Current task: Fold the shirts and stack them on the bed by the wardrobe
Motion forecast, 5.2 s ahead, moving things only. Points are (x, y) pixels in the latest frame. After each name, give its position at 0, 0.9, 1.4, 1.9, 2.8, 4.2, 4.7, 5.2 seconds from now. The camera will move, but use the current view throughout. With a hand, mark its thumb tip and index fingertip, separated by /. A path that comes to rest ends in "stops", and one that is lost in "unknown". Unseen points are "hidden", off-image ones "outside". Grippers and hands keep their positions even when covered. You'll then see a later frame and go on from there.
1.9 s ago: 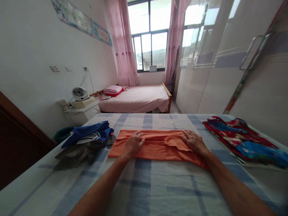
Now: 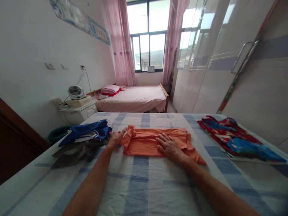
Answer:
orange shirt: (158, 143) (157, 142) (153, 141) (170, 140) (166, 139) hidden hidden (202, 137)
right hand: (159, 146)/(156, 139) (159, 146)/(156, 139) (158, 144)/(156, 137) (185, 127)/(175, 129) (191, 133)/(188, 128) unknown

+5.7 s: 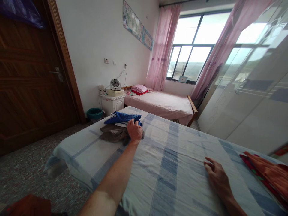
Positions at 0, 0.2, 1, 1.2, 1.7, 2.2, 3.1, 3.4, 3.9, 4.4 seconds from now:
blue and white number 23 jersey: (122, 119) (123, 120) (169, 146) (174, 154) (177, 155) (176, 150) (192, 157) (191, 151) (177, 150) (180, 151)
left hand: (138, 126)/(138, 122) (136, 127)/(133, 124) (184, 174)/(187, 172) (189, 177)/(189, 175) (180, 158)/(183, 159) (162, 138)/(162, 138) (162, 133)/(159, 137) (171, 94)/(170, 98) (154, 139)/(149, 135) (155, 132)/(152, 135)
right hand: (206, 164)/(205, 158) (207, 165)/(205, 159) (206, 163)/(203, 160) (206, 162)/(201, 159) (206, 165)/(203, 164) (192, 169)/(190, 168) unknown

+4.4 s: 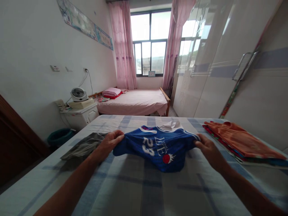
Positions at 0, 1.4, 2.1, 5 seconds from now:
blue and white number 23 jersey: (155, 146) (155, 148) (155, 147) (156, 161)
left hand: (126, 137)/(125, 141) (127, 128)/(124, 129) (121, 171)/(127, 166) (125, 129)/(126, 125)
right hand: (194, 143)/(190, 143) (193, 134)/(193, 138) (193, 155)/(192, 146) (191, 134)/(189, 131)

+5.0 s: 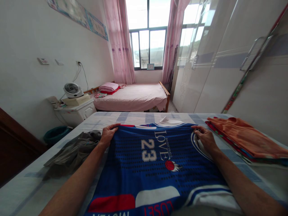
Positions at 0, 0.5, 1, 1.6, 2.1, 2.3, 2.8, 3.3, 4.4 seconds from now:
blue and white number 23 jersey: (155, 162) (163, 165) (158, 154) (157, 114) (159, 133) (158, 139) stops
left hand: (120, 128)/(121, 124) (149, 153)/(149, 154) (120, 121)/(122, 117) (113, 113)/(116, 110) (112, 138)/(115, 133) (113, 146)/(116, 141) (112, 146)/(114, 141) (112, 150)/(116, 145) (167, 144)/(172, 143)
right hand: (194, 131)/(191, 128) (191, 135)/(189, 133) (191, 126)/(190, 124) (206, 115)/(204, 111) (213, 139)/(211, 131) (214, 150)/(212, 144) (224, 152)/(220, 147) (220, 163)/(218, 155) (195, 145)/(193, 144)

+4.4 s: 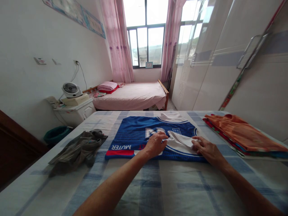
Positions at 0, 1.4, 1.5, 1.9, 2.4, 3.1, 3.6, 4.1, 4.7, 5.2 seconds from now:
blue and white number 23 jersey: (158, 136) (158, 136) (159, 136) (159, 136) (156, 138) (157, 141) stops
left hand: (166, 140)/(170, 139) (172, 142)/(176, 141) (176, 142)/(176, 144) (183, 148)/(186, 143) (181, 147)/(177, 137) (129, 120)/(132, 116) (126, 117)/(128, 116) (120, 129)/(123, 130) (126, 131)/(127, 130) (139, 132)/(138, 125)
right hand: (192, 140)/(190, 140) (201, 143)/(203, 146) (201, 146)/(201, 149) (195, 143)/(192, 136) (195, 143)/(193, 138) (177, 116)/(178, 111) (181, 111)/(181, 110) (192, 133)/(189, 131) (196, 139)/(189, 134) (194, 139)/(188, 136)

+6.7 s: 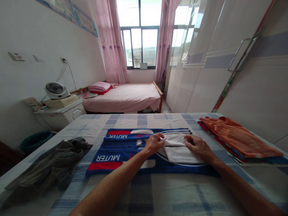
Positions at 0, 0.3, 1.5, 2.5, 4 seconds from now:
left hand: (163, 141)/(164, 139) (169, 146)/(170, 138) (114, 145)/(115, 138) (114, 146)/(115, 139) unknown
right hand: (186, 142)/(184, 138) (185, 142)/(181, 134) (153, 139)/(153, 139) (157, 136)/(156, 136) (152, 142)/(150, 137)

